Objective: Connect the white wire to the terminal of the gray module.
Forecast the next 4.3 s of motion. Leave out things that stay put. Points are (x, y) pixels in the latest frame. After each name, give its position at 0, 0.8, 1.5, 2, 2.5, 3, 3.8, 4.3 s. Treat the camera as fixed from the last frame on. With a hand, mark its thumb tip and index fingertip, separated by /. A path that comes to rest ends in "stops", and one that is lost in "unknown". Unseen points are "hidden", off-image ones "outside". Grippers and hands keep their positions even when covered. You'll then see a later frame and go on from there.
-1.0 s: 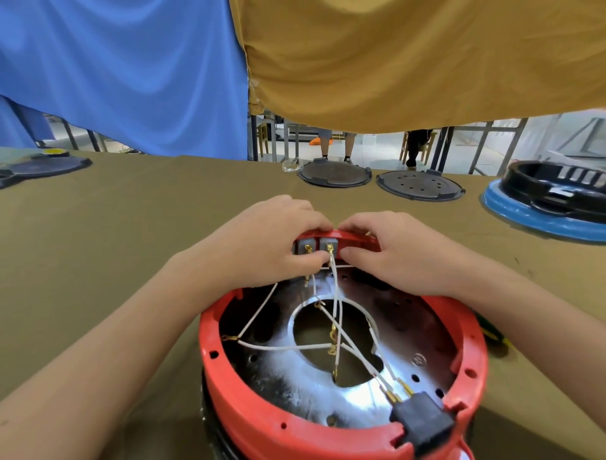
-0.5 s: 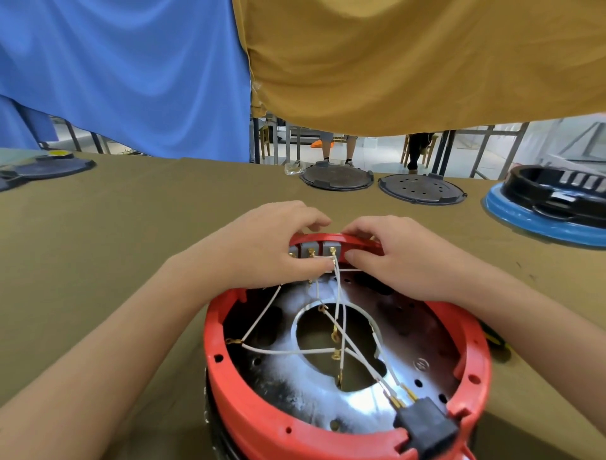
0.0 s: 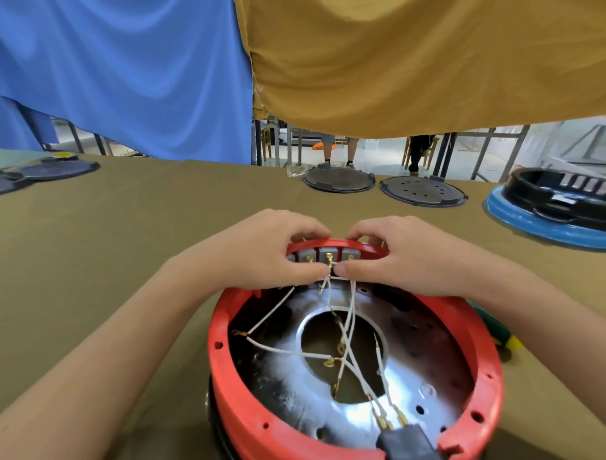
red round appliance housing with wiring and black base: (354, 359) (350, 357) (350, 350) (350, 349) (327, 292) (336, 279) (341, 276) (360, 278)
left hand: (330, 265)/(337, 237) (322, 258)/(330, 243) (316, 252)/(324, 233) (318, 251)/(324, 233) (273, 231)/(249, 227) (293, 226)/(295, 222) (277, 225)/(292, 207) (281, 247)/(284, 226)
right hand: (331, 261)/(342, 253) (332, 256)/(337, 253) (313, 259)/(345, 290) (307, 312)/(338, 336) (341, 253)/(354, 222) (365, 245)/(360, 213) (397, 238)/(388, 216) (443, 258)/(430, 231)

